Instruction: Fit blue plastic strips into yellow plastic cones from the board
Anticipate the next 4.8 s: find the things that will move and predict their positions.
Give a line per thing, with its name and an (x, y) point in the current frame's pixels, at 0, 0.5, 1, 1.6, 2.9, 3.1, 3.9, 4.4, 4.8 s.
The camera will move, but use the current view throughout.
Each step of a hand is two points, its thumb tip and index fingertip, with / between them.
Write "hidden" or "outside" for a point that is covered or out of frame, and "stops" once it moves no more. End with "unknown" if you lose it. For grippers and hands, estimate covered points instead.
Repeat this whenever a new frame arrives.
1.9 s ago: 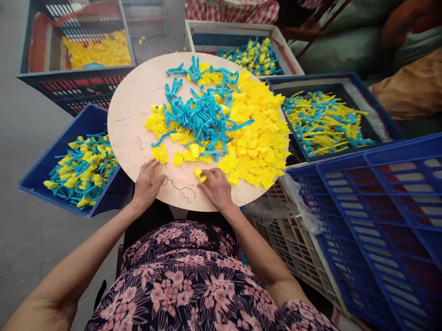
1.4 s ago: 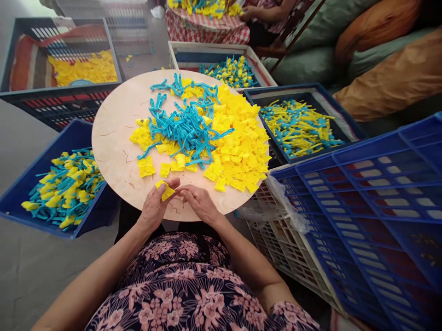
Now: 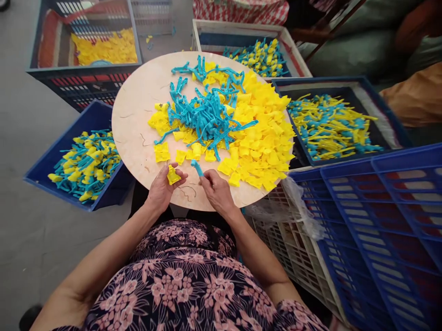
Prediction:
yellow plastic cone half: (173, 176) (171, 175) (169, 175) (166, 174) (162, 173) (162, 172) (165, 170) stops
blue plastic strip: (198, 168) (175, 185) (174, 186) (173, 186) (165, 184) (168, 183) (172, 181) stops
left hand: (168, 164)/(176, 165) (162, 164)/(174, 166) (159, 166)/(172, 166) (156, 166)/(169, 166) (149, 167)/(162, 168) (147, 166)/(163, 165) (166, 173)/(167, 163) (161, 171)/(172, 165) (162, 174)/(171, 166)
right hand: (199, 178)/(199, 182) (182, 194)/(179, 195) (179, 197)/(175, 196) (178, 197)/(175, 198) (169, 195)/(170, 195) (171, 193)/(172, 193) (174, 191)/(175, 191) stops

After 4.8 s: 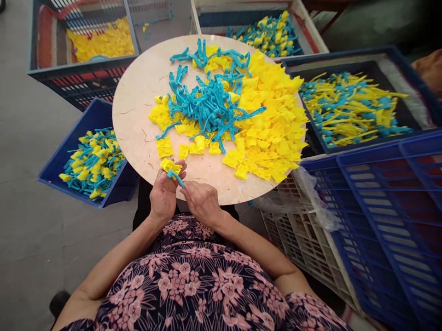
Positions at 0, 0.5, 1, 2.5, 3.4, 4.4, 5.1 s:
left hand: (166, 170)/(174, 161) (169, 169)/(173, 165) (172, 172)/(174, 158) (167, 164)/(174, 164) (175, 176)/(176, 165) stops
right hand: (181, 189)/(180, 188) (181, 189)/(182, 188) (178, 193)/(178, 178) (181, 186)/(176, 183) (193, 188)/(181, 184) (188, 199)/(180, 194) (187, 200)/(181, 196)

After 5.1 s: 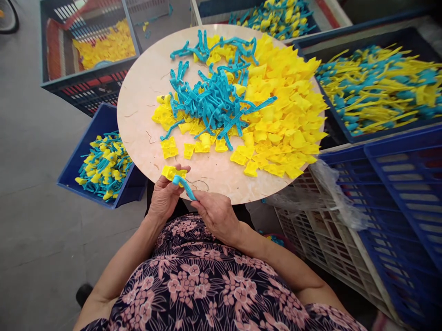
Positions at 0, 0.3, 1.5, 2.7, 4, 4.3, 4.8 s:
yellow plastic cone half: (173, 173) (175, 172) (178, 160) (184, 162) stops
blue plastic strip: hidden hidden hidden (199, 160) (193, 168) stops
blue plastic strip: hidden hidden hidden (205, 147) (223, 137) stops
left hand: (180, 182)/(179, 168) (179, 183)/(181, 169) (182, 160)/(182, 159) (186, 162)/(190, 162) stops
right hand: (193, 203)/(188, 197) (194, 199)/(190, 196) (222, 162)/(219, 157) (206, 167)/(201, 164) (197, 178)/(195, 177) (198, 173)/(196, 163) (201, 171)/(199, 166)

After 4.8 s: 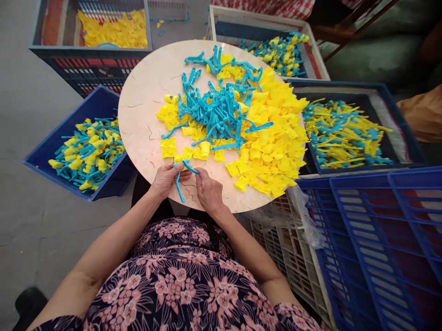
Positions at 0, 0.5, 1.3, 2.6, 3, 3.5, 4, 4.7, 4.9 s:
yellow plastic cone half: (181, 162) (181, 163) (175, 165) (181, 161) (180, 161) (177, 165) (177, 165) (178, 171) (180, 172)
blue plastic strip: (178, 187) (180, 187) (176, 187) (176, 188) (175, 188) (176, 188) (174, 187) (178, 194) (180, 198)
blue plastic strip: (191, 168) (190, 169) (181, 167) (192, 183) (193, 182) (195, 189) (196, 193) (196, 199) (199, 203)
yellow plastic cone half: hidden hidden (205, 149) hidden (221, 131) (182, 162) (182, 164) (181, 169) (183, 170)
blue plastic strip: (224, 146) (224, 146) (224, 146) (200, 139) stops
left hand: (186, 163)/(186, 165) (186, 164)/(187, 165) (180, 164)/(182, 164) (188, 165)/(186, 166) (187, 165)/(186, 166) (184, 166)/(186, 162) (168, 149)/(186, 152) (167, 155)/(193, 160) (171, 156)/(196, 164)
right hand: (197, 176)/(195, 170) (195, 176)/(196, 175) (190, 177)/(188, 174) (212, 146)/(203, 145) (214, 140)/(213, 135) (180, 169)/(184, 169) (179, 170)/(184, 166) (183, 178)/(180, 166) (187, 179)/(181, 168)

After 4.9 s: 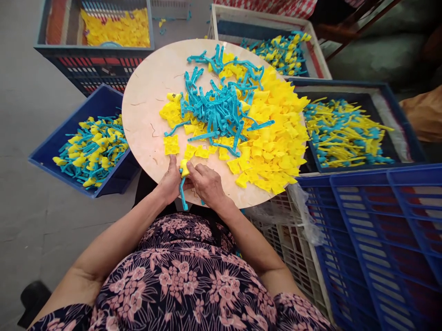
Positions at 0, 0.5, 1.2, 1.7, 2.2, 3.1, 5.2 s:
yellow plastic cone half: (183, 168) (187, 176) (178, 164) (181, 169) (175, 166) (174, 162) (82, 170)
blue plastic strip: (182, 193) (183, 196) (177, 189) (179, 193) (175, 192) (172, 181) (76, 182)
blue plastic strip: (202, 199) (203, 197) (190, 170) (199, 195) (183, 175) (193, 176) hidden
yellow plastic cone half: (185, 166) (188, 175) (178, 162) (182, 167) (175, 165) (174, 161) (82, 170)
left hand: (174, 153)/(199, 161) (190, 162)/(197, 171) (180, 157)/(185, 158) (183, 165)/(190, 163) (176, 161)/(181, 163) (170, 153)/(183, 157) (118, 154)/(113, 147)
right hand: (189, 175)/(184, 165) (192, 176)/(185, 170) (187, 174)/(185, 169) (182, 173)/(181, 180) (183, 177)/(183, 181) (173, 187)/(180, 201) (201, 156)/(203, 148)

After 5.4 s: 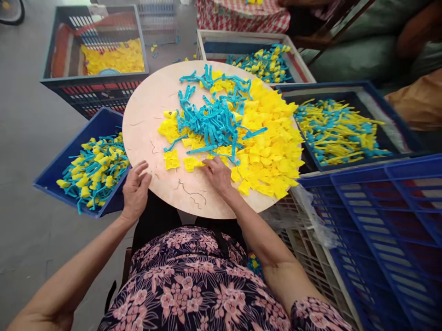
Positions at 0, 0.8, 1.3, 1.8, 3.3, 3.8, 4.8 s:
yellow plastic cone half: (200, 163) (216, 175) (194, 167) (184, 175) (173, 178) stops
blue plastic strip: (202, 150) (202, 150) (202, 150) (202, 150) (192, 168) (178, 188) (173, 191)
left hand: (151, 175)/(148, 166) (189, 173)/(187, 166) (189, 175)/(192, 173) (188, 179)/(184, 168) (166, 170)/(173, 169) (162, 172)/(170, 169) (162, 175)/(168, 172)
right hand: (203, 165)/(202, 163) (223, 178)/(219, 175) (200, 163)/(190, 159) (191, 180)/(192, 180) (195, 179)/(193, 181) (184, 201)/(178, 197) (179, 205)/(178, 206)

